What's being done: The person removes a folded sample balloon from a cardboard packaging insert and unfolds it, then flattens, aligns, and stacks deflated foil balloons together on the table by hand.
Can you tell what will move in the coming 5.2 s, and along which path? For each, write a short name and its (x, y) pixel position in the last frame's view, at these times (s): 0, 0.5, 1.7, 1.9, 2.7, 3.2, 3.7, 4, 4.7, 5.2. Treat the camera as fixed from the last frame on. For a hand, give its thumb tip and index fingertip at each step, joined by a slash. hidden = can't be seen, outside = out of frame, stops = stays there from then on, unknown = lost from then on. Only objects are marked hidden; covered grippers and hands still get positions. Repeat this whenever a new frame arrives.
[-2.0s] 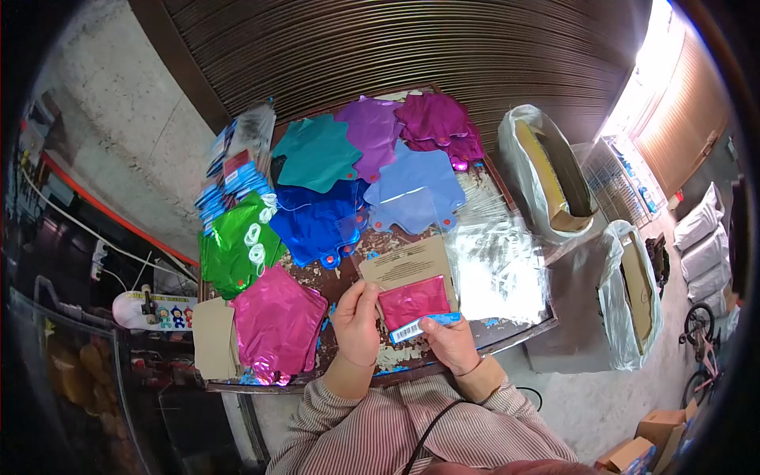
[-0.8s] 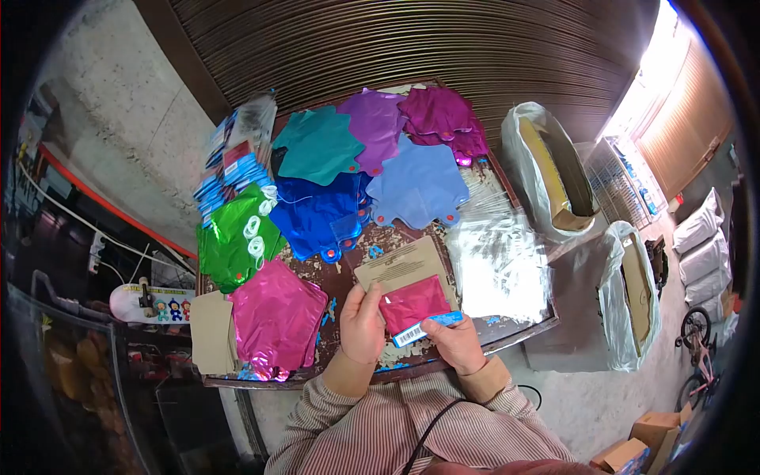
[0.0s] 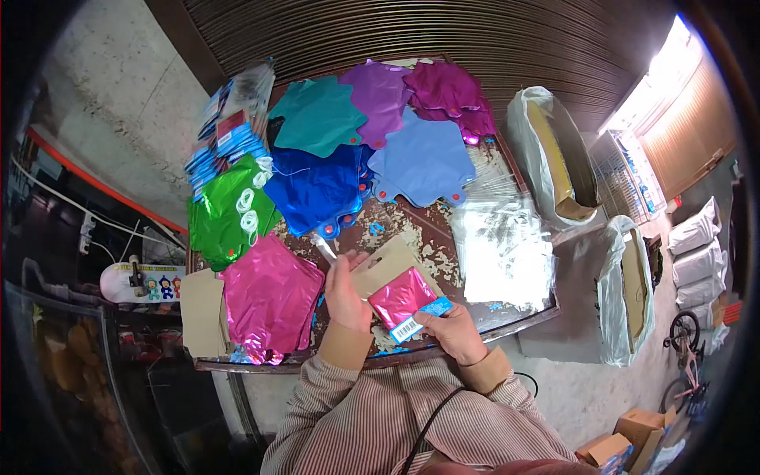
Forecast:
cardboard insert with folded pink balloon: (399, 290) (422, 290) (430, 272) (424, 279) (421, 274) (433, 268) (455, 273) (434, 272) (400, 268) (404, 270)
clear plastic packaging sleeve: (342, 241) (347, 246) (350, 242) (350, 242) (350, 242) (350, 242) (348, 240) (350, 233) (347, 229) (354, 231)
left hand: (345, 260)/(354, 253) (329, 254)/(329, 247) (411, 311)/(410, 274) (420, 318)/(426, 280) (410, 294)/(410, 282) (385, 268)/(386, 261) (384, 264)/(367, 243) (370, 259)/(362, 247) (370, 258)/(363, 251) (386, 266)/(378, 252)
right hand: (420, 314)/(418, 310) (445, 318)/(442, 311) (442, 307)/(442, 295) (441, 312)/(441, 298) (444, 307)/(443, 301) (451, 298)/(446, 293) (474, 300)/(470, 296) (455, 296)/(452, 294) (418, 290)/(415, 287) (424, 286)/(421, 289)

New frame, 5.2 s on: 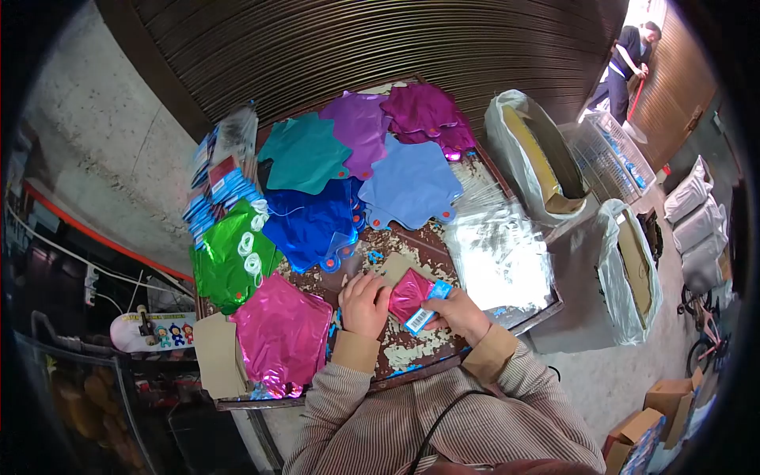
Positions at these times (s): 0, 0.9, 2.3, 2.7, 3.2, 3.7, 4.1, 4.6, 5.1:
cardboard insert with folded pink balloon: (406, 291) (398, 286) (394, 290) (388, 291) (387, 299) (387, 303) (388, 304) (389, 297) (393, 300)
clear plastic packaging sleeve: (354, 261) (359, 259) (359, 257) (349, 248) (349, 259) (347, 259) (351, 262) (356, 254) (369, 256)
left hand: (389, 290)/(379, 278) (370, 286)/(353, 268) (397, 302)/(389, 284) (395, 306)/(390, 289) (391, 311)/(384, 291) (384, 308)/(377, 289) (385, 304)/(379, 287) (406, 322)/(397, 297) (405, 326)/(398, 302)
right hand: (427, 303)/(425, 306) (420, 304)/(416, 305) (416, 313)/(413, 300) (413, 319)/(408, 295) (413, 324)/(407, 296) (412, 325)/(408, 294) (412, 326)/(408, 297) (414, 320)/(411, 292) (420, 305)/(414, 292)

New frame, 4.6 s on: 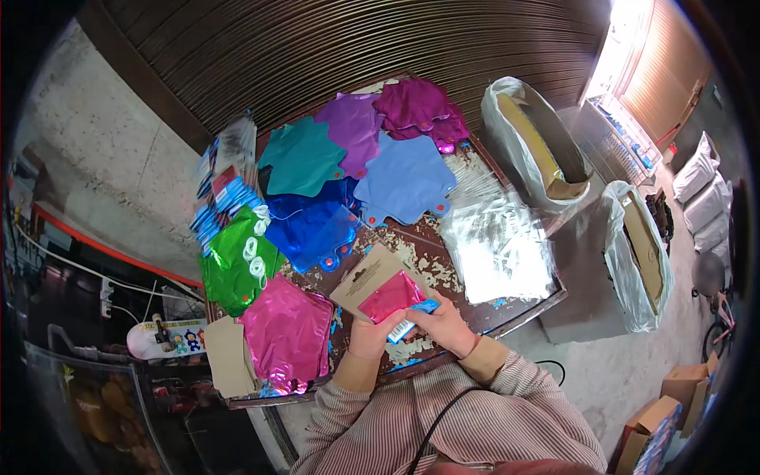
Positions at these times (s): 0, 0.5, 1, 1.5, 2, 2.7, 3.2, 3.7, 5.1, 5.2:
cardboard insert with folded pink balloon: (382, 292) (387, 295) (383, 290) (388, 280) (378, 274) (373, 273) (375, 271) (382, 266) (377, 266) (373, 263)
clear plastic packaging sleeve: (347, 252) (360, 253) (356, 248) (366, 239) (347, 242) (340, 242) (341, 241) (359, 238) stops
left hand: (400, 316)/(391, 292) (401, 321)/(393, 297) (396, 315)/(386, 292) (393, 319)/(388, 300) (384, 312)/(382, 301) (384, 308)/(385, 300) (384, 308)/(386, 305) (387, 303)/(383, 290) (392, 301)/(377, 282) (386, 301)/(371, 283)
right hand: (408, 314)/(405, 286) (414, 299)/(408, 286) (417, 311)/(413, 305) (418, 305)/(417, 298) (413, 302)/(409, 295) (414, 296)/(410, 293) (416, 292)/(410, 291) (411, 294)/(407, 295) (414, 294)/(411, 283) (418, 288)/(414, 277)

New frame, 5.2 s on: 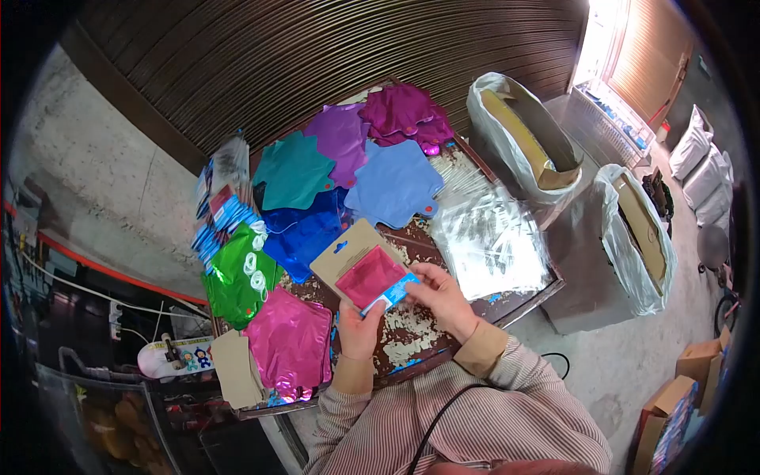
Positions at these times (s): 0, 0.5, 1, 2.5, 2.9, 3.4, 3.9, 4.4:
clear plastic packaging sleeve: (348, 251) (360, 252) (356, 252) (364, 256) (363, 256) (363, 259) (368, 258) (369, 264)
right hand: (408, 289)/(404, 278) (414, 285)/(413, 283) (405, 296)/(400, 293) (413, 281)/(406, 283) (406, 294)/(401, 290) (402, 294)/(401, 296) (403, 292)/(401, 291) (407, 283)/(405, 281)

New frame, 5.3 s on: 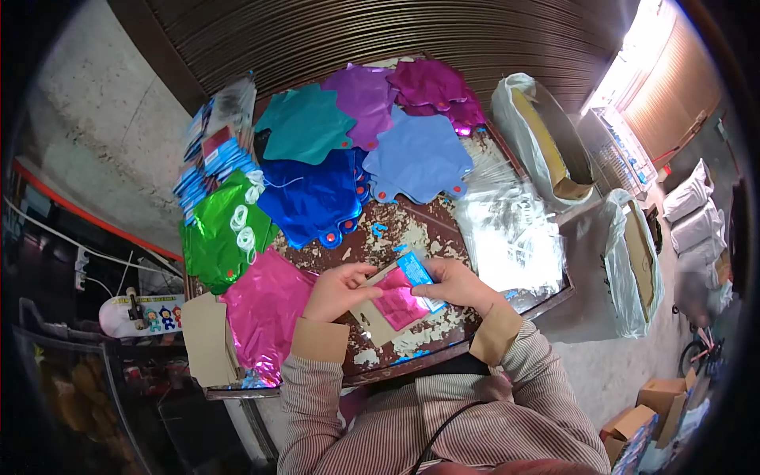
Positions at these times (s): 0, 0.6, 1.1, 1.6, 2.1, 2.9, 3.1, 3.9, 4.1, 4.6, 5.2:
cardboard insert with folded pink balloon: (395, 298) (390, 290) (394, 286) (393, 279) (392, 276) (396, 277) (395, 277) (393, 275) (393, 274) (396, 277) (398, 280)
clear plastic packaging sleeve: (395, 298) (391, 287) (394, 283) (394, 275) (393, 272) (397, 273) (396, 273) (394, 270) (394, 270) (396, 273) (399, 276)
left hand: (372, 289)/(371, 279) (374, 287)/(377, 278) (374, 282)/(380, 272) (374, 276)/(380, 264) (370, 270)/(379, 261) (383, 282)/(385, 259) (375, 275)/(377, 254) (369, 268)/(374, 251) (368, 267)/(372, 251) (373, 271)/(379, 256) (377, 274)/(383, 259)
right hand: (420, 291)/(416, 282) (423, 281)/(419, 274) (438, 250)/(438, 233) (426, 269)/(422, 264) (427, 273)/(425, 275) (420, 290)/(414, 272) (438, 290)/(436, 269) (516, 171)/(516, 161) (504, 173)/(504, 168) (504, 170)/(502, 168) (495, 165)/(492, 161)

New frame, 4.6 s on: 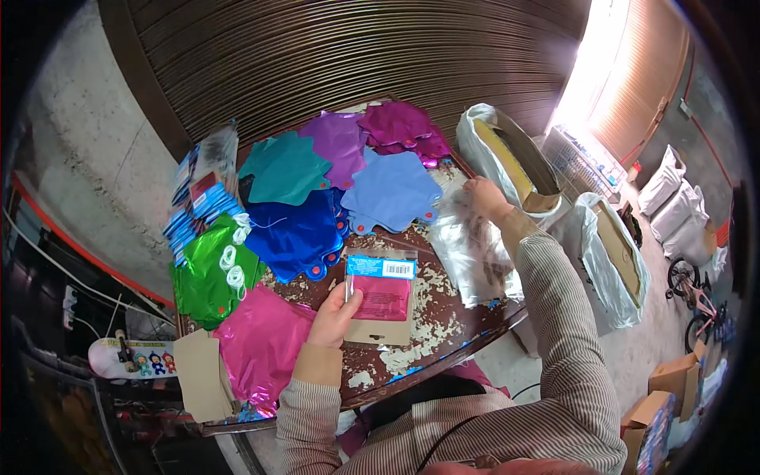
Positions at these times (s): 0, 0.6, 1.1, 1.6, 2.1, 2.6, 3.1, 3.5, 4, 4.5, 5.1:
cardboard insert with folded pink balloon: (380, 298) (382, 300) (384, 302) (393, 311) (397, 317) (397, 321) (388, 328) stops
clear plastic packaging sleeve: (380, 294) (383, 297) (385, 299) (394, 308) (398, 314) (398, 317) (389, 324) stops
thin clear plastic straw: hidden (454, 184) (465, 178) (416, 256) (415, 256) (420, 259) (412, 277) (391, 272) stops
left hand: (358, 294)/(363, 281) (362, 297)/(366, 283) (366, 299)/(370, 285) (375, 307)/(380, 289) (379, 315)/(385, 295) (379, 317)/(383, 299) (378, 312)/(380, 297) (376, 306)/(374, 287) (374, 308)/(372, 291) stops
right hand: (471, 193)/(469, 192) (462, 189)/(459, 186) (481, 179)/(481, 176) (444, 247)/(437, 243) (436, 249)/(428, 247) (440, 247)/(434, 246) (426, 263)/(417, 267) (402, 256)/(392, 265) (398, 256)/(389, 265) (404, 251)/(395, 261) (396, 263)/(391, 271)

